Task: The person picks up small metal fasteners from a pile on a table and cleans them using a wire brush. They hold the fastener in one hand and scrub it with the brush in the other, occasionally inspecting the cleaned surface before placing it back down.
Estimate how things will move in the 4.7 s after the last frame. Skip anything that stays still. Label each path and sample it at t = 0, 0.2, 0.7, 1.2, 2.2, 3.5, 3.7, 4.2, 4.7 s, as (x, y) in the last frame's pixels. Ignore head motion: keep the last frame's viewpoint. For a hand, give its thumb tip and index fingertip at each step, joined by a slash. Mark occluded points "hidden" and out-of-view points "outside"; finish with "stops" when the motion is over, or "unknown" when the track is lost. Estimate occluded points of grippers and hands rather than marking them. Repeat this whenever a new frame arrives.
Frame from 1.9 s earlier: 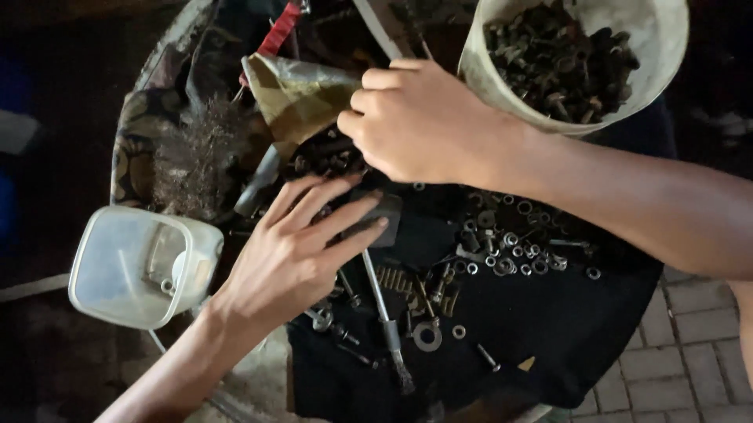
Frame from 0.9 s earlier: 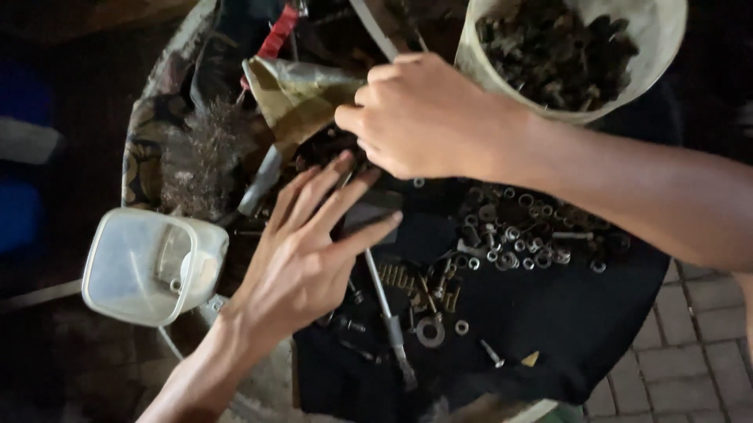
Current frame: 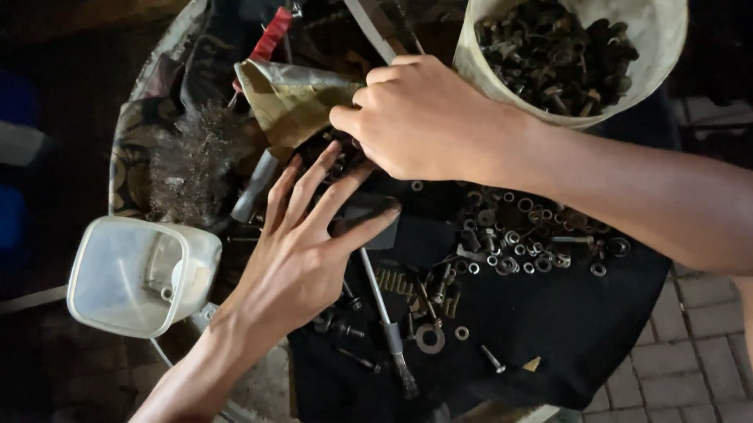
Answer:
left hand: (327, 234)/(395, 210) (332, 236)/(393, 208) (329, 232)/(388, 217) (329, 237)/(389, 216) (338, 231)/(397, 216) (340, 237)/(393, 205) (347, 236)/(392, 214) (355, 238)/(390, 230) (358, 246)/(384, 246)
right hand: (363, 128)/(361, 123) (369, 123)/(362, 123) (359, 140)/(362, 122) (360, 144)/(357, 121) (360, 138)/(358, 122) (361, 134)/(361, 125) (362, 133)/(358, 119) (362, 141)/(362, 123) (361, 143)/(361, 122)

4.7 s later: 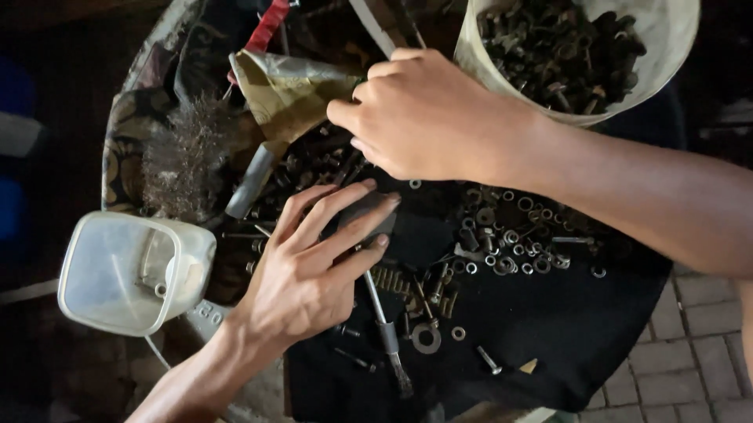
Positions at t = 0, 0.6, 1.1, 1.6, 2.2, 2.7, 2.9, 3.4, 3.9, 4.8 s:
left hand: (352, 245)/(379, 245) (354, 243)/(381, 240) (353, 230)/(386, 213) (350, 233)/(387, 208) (354, 230)/(383, 226) (336, 233)/(359, 211) (328, 237)/(348, 212) (336, 230)/(357, 200) (315, 248)/(378, 205) (373, 264)/(376, 212)

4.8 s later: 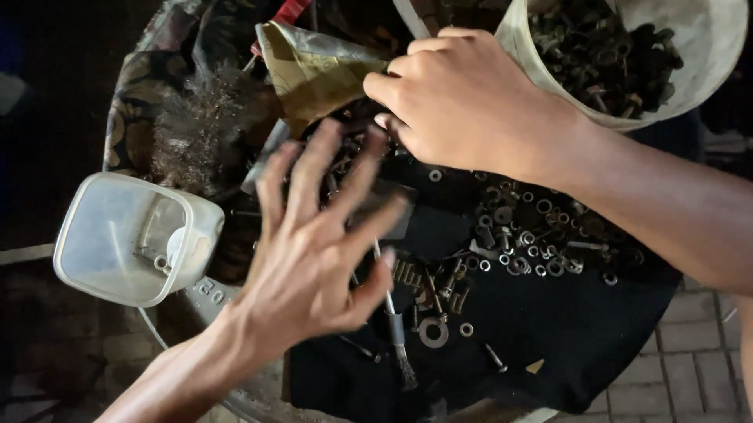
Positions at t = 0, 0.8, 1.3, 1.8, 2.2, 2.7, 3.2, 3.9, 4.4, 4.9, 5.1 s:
dark gray folded sandpaper piece: (387, 210) (387, 210) (387, 210) (387, 210) (387, 210) (387, 210) (402, 210) (342, 122) (346, 103) (332, 112) (329, 104)
small metal washer: hidden hidden hidden (324, 157) (310, 168) (286, 171) (279, 175) hidden hidden hidden hidden
left hand: (393, 254)/(400, 201) (359, 211)/(363, 203) (348, 201)/(342, 188) (303, 157)/(327, 154) (270, 168)/(310, 175) (241, 176)/(285, 185) (217, 170)/(279, 182) (235, 164)/(294, 132) (188, 187)/(271, 142) (229, 187)/(287, 137) (234, 183)/(273, 155)
right hand: (388, 112)/(390, 93) (373, 121)/(383, 103) (360, 129)/(378, 112) (381, 153)/(376, 152) (368, 208)/(363, 185) (376, 262)/(317, 204) (364, 238)/(335, 207) (314, 187)/(315, 156) (309, 180)/(294, 121) (313, 136)/(333, 138) (321, 129)/(327, 130)

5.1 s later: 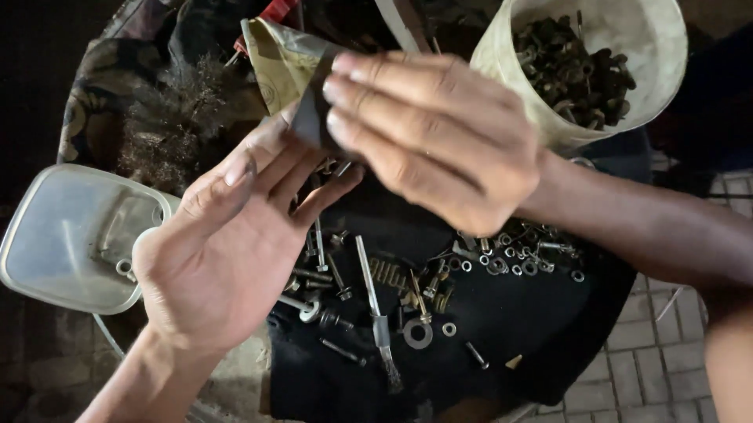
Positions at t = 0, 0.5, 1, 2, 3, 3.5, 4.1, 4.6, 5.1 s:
dark gray folded sandpaper piece: (326, 103) (311, 117) (317, 132) (339, 98) (337, 118) (327, 130) (350, 81) (351, 88) (358, 89)
left hand: (247, 173)/(292, 144) (237, 165)/(293, 98) (232, 186)/(262, 188) (224, 185)/(304, 108) (198, 187)/(285, 130) (186, 186)/(276, 131) (199, 204)/(287, 130) (205, 207)/(294, 134) (186, 201)/(267, 148)
right hand: (331, 124)/(339, 124) (320, 134)/(326, 145) (317, 159)/(361, 164) (317, 104)/(362, 137) (342, 145)/(369, 150) (298, 169)/(301, 175) (331, 120)/(312, 125) (315, 133)/(316, 135) (323, 143)/(333, 152)

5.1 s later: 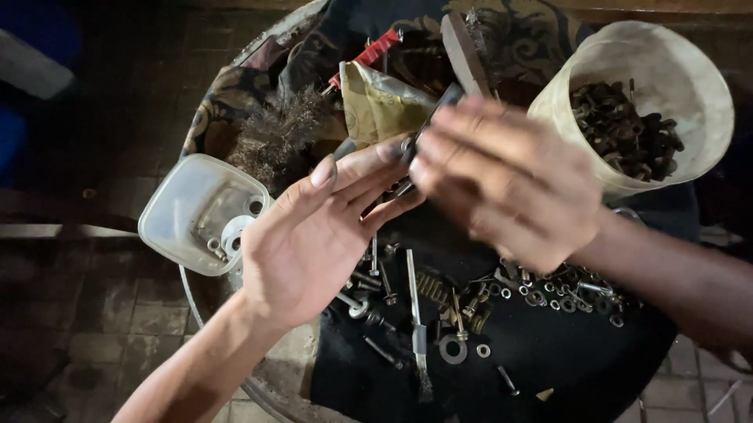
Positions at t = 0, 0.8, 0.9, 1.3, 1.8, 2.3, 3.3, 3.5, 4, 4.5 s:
dark gray folded sandpaper piece: (439, 123) (477, 89) (466, 86) (459, 103) (467, 103) (473, 108) (627, 239) (626, 218) (613, 226) (586, 250)
small metal washer: hidden (423, 169) (427, 167) (434, 187) hidden hidden hidden hidden hidden hidden
left hand: (324, 184)/(380, 155) (362, 190)/(422, 173) (373, 197)/(417, 176) (409, 199)/(435, 177) (451, 243)/(477, 212) (521, 246)/(511, 247) (510, 261)/(512, 236) (517, 258)/(519, 246) (533, 194)/(536, 175) (520, 159)/(534, 156)
right hand: (415, 158)/(425, 165) (479, 79)/(465, 73) (469, 74)/(461, 61) (482, 63)/(455, 64) (504, 76)/(498, 37) (473, 102)/(469, 68) (613, 232)/(629, 208) (630, 224)/(637, 218) (588, 257)/(621, 220) (585, 288)/(587, 238)

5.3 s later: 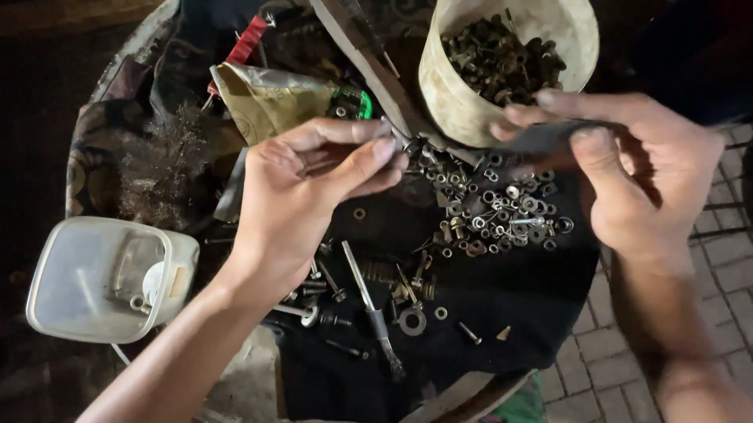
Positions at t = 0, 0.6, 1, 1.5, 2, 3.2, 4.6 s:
dark gray folded sandpaper piece: (553, 141) (330, 119) (310, 140) (305, 146) (319, 142) (309, 150) (337, 173)
small metal washer: (392, 132) (305, 133) hidden hidden hidden hidden hidden
left hand: (384, 155)/(382, 136) (266, 149)/(290, 114) (256, 153)/(283, 112) (271, 162)/(295, 122) (267, 163)/(294, 121) (276, 167)/(299, 128) (309, 176)/(330, 171)
right hand: (572, 132)/(547, 97) (336, 143)/(313, 129) (328, 174)/(298, 165) (317, 168)/(293, 166) (340, 138)/(329, 110) (319, 178)/(301, 167) (347, 204)/(316, 189)

